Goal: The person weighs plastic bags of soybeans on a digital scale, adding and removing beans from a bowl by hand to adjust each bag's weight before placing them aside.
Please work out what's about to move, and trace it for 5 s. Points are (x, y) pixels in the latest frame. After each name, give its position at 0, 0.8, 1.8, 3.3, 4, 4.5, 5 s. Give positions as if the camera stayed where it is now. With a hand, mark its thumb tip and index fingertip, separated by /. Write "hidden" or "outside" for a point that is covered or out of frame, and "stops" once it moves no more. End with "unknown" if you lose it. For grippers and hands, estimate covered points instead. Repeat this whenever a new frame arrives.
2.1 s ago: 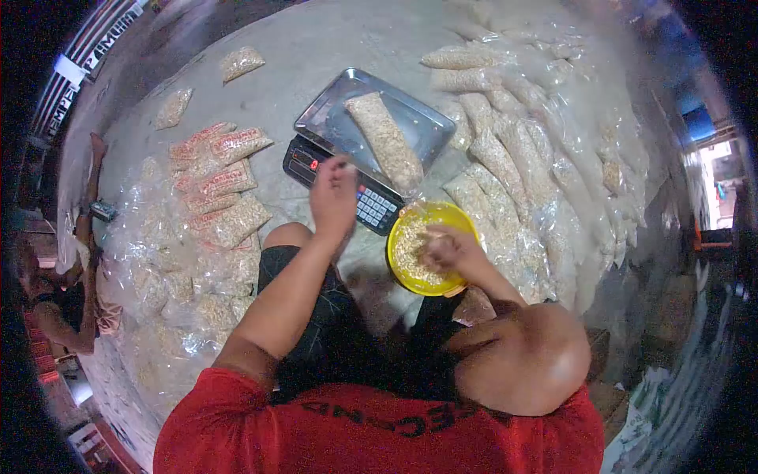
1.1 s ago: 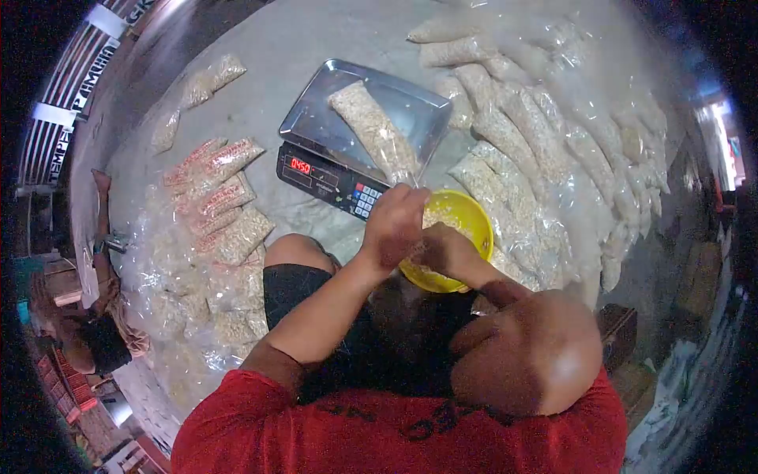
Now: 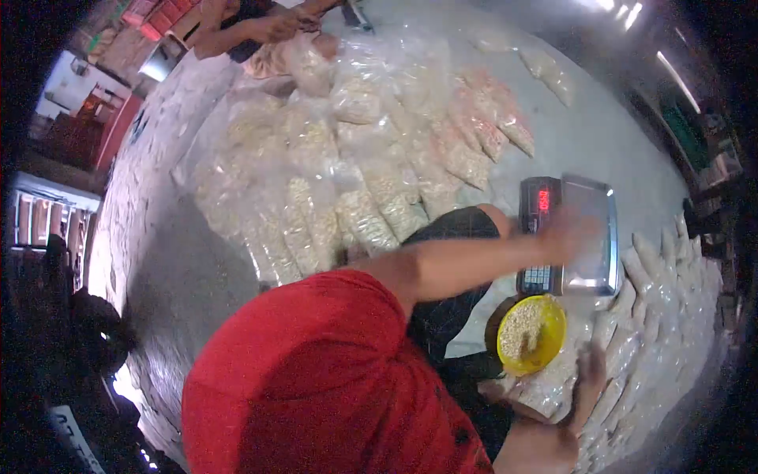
clear plastic bag of soybeans: hidden hidden (602, 254) (602, 254) (602, 254) (606, 229) (319, 252)
left hand: (584, 247)/(593, 236) (266, 224)/(267, 218) (502, 275)/(512, 234) (525, 284)/(523, 267) (576, 296)/(599, 292) (601, 199)/(605, 193) (319, 208)/(312, 200)
right hand: (584, 355)/(593, 341) (573, 348)/(570, 341) (596, 400)/(595, 406) (529, 343)/(534, 334) (542, 335)/(549, 328) (580, 389)/(588, 395) (618, 384)/(622, 385)

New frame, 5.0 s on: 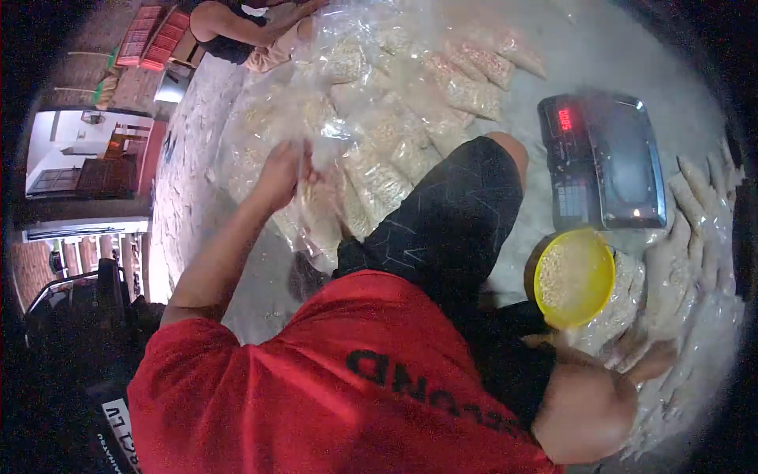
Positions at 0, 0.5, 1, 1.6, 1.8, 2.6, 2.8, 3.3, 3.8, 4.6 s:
clear plastic bag of soybeans: (320, 207) (336, 197) hidden hidden hidden hidden hidden hidden hidden hidden
clear plastic bag of soybeans: (624, 347) (673, 250) (630, 174) (630, 174) (630, 174) (635, 181) (637, 180) (638, 163) (632, 155) (631, 176)
left hand: (313, 165)/(305, 159) (311, 142)/(304, 134) (514, 233)/(523, 193) (544, 267)/(537, 256) (547, 266)/(545, 256) (617, 246)/(620, 240) (617, 242)/(622, 235) (632, 195)/(643, 187) (623, 182)/(637, 181) (618, 156)/(622, 141)
right hand: (675, 343)/(679, 344) (728, 243)/(738, 237) (642, 257)/(642, 253) (597, 301)/(605, 294) (636, 327)/(644, 326) (625, 251)/(629, 256) (621, 262)/(633, 262) (614, 226)/(622, 228) (610, 211)/(618, 211) (580, 275)/(590, 277)

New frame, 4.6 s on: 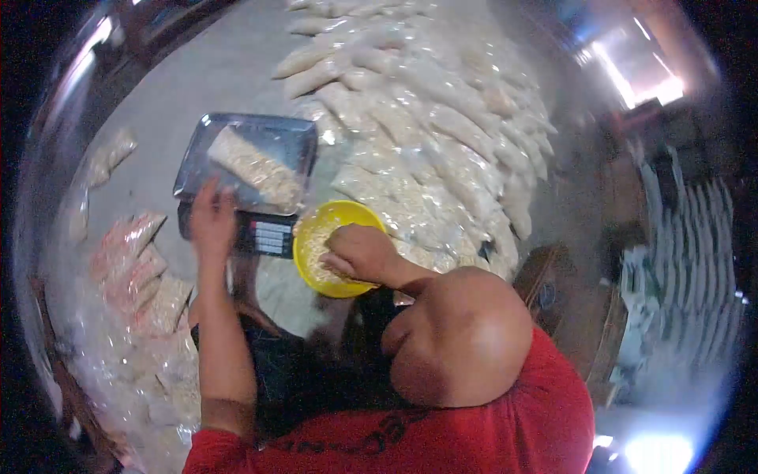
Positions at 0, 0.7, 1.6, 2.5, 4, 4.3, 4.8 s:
clear plastic bag of soybeans: (256, 168) (256, 168) (247, 166) (209, 379) hidden hidden hidden
clear plastic bag of soybeans: hidden hidden hidden (280, 146) (257, 167) stops
left hand: (225, 191)/(216, 177) (271, 301)/(259, 288) (275, 201)/(280, 184) (173, 403)/(171, 394) (204, 344)/(194, 334) (326, 236)/(315, 219) (332, 197)/(325, 191)
right hand: (329, 259)/(335, 244) (330, 254)/(330, 241) (443, 155)/(447, 147) (353, 58)/(339, 64) (346, 262)/(337, 250) (336, 256)/(328, 245) (342, 244)/(338, 249)

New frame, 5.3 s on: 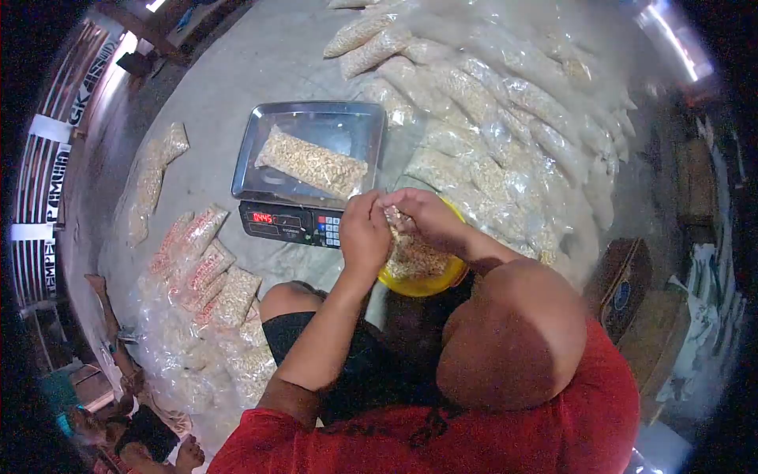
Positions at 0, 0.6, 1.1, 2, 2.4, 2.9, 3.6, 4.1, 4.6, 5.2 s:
clear plastic bag of soybeans: (313, 162) (315, 165) (313, 162) (310, 160) (316, 164) (313, 162) (313, 162) (313, 162) (209, 245) (267, 386)
clear plastic bag of soybeans: hidden hidden hidden hidden hidden hidden (593, 179) (590, 181) (314, 127) (317, 162)
left hand: (381, 201)/(376, 191) (380, 204)/(378, 192) (379, 196)/(377, 190) (356, 188)/(354, 175) (354, 194)/(351, 178) (431, 247)/(432, 232) (399, 243)/(388, 234) (373, 210)/(375, 193) (139, 263)/(139, 256) (220, 379)/(223, 377)
right hand: (394, 206)/(386, 207) (415, 244)/(409, 249) (391, 197)/(381, 195) (374, 176)/(368, 179) (408, 256)/(405, 243) (547, 194)/(565, 182) (663, 171)/(668, 157) (671, 126)/(657, 112) (396, 117)/(393, 126) (441, 235)/(433, 218)

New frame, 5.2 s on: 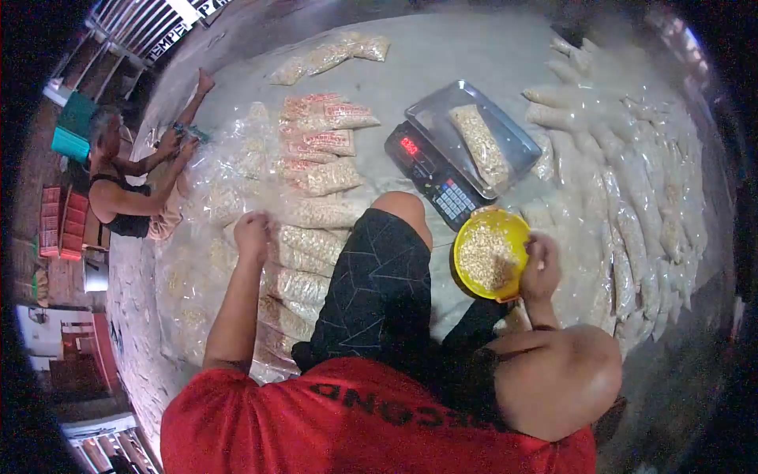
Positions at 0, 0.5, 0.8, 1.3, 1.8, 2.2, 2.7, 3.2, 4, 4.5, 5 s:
clear plastic bag of soybeans: (313, 241) (309, 225) (309, 225) hidden hidden hidden hidden hidden hidden hidden hidden
left hand: (263, 211)/(266, 213) (372, 216)/(379, 197) (346, 216)/(354, 198) (433, 183)/(425, 169) (507, 211)/(493, 196) (511, 210)/(508, 202) (508, 190)/(505, 186) (508, 193)/(505, 183) (492, 268)/(486, 256) (493, 258)/(478, 246) (507, 219)/(493, 214)
right hand: (534, 243)/(535, 232) (492, 258)/(494, 244) (530, 264)/(531, 247) (517, 242)/(518, 235) (480, 255)/(478, 244) (525, 228)/(517, 217) (527, 183)/(518, 179) (524, 191)/(518, 199) (484, 261)/(488, 259) (505, 250)/(494, 252) (523, 218)/(521, 211)

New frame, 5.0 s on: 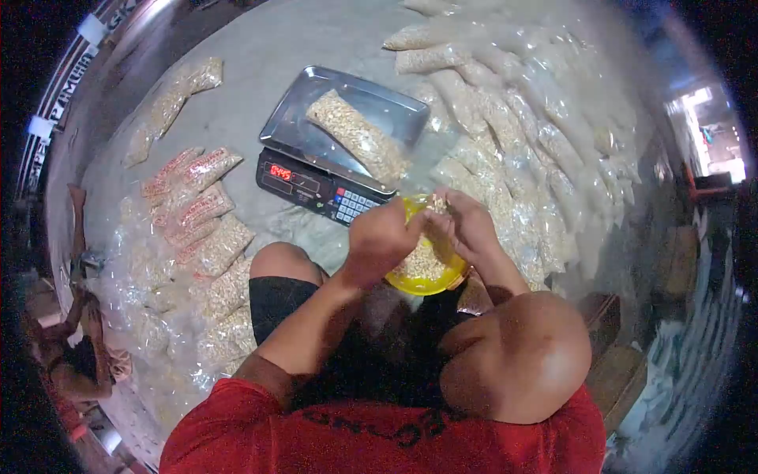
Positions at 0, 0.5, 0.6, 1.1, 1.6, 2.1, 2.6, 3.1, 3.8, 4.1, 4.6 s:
clear plastic bag of soybeans: hidden hidden hidden hidden hidden hidden hidden hidden hidden (577, 234) (592, 205)
left hand: (422, 217)/(403, 218) (412, 199)/(403, 203) (414, 200)/(404, 204) (424, 215)/(415, 223) (402, 260)/(395, 260) (417, 250)/(408, 250) (420, 256)/(411, 254) (419, 255)/(412, 252) (410, 258)/(407, 254) (416, 256)/(407, 254) (402, 180)/(406, 169)
right hand: (439, 203)/(434, 193) (428, 165)/(419, 169) (433, 175)/(426, 184) (434, 251)/(438, 245) (558, 221)/(555, 219) (553, 214)/(557, 206) (552, 209)/(556, 216) (549, 227)/(551, 222) (563, 224)/(570, 208) (616, 231)/(624, 219) (641, 174)/(631, 162)

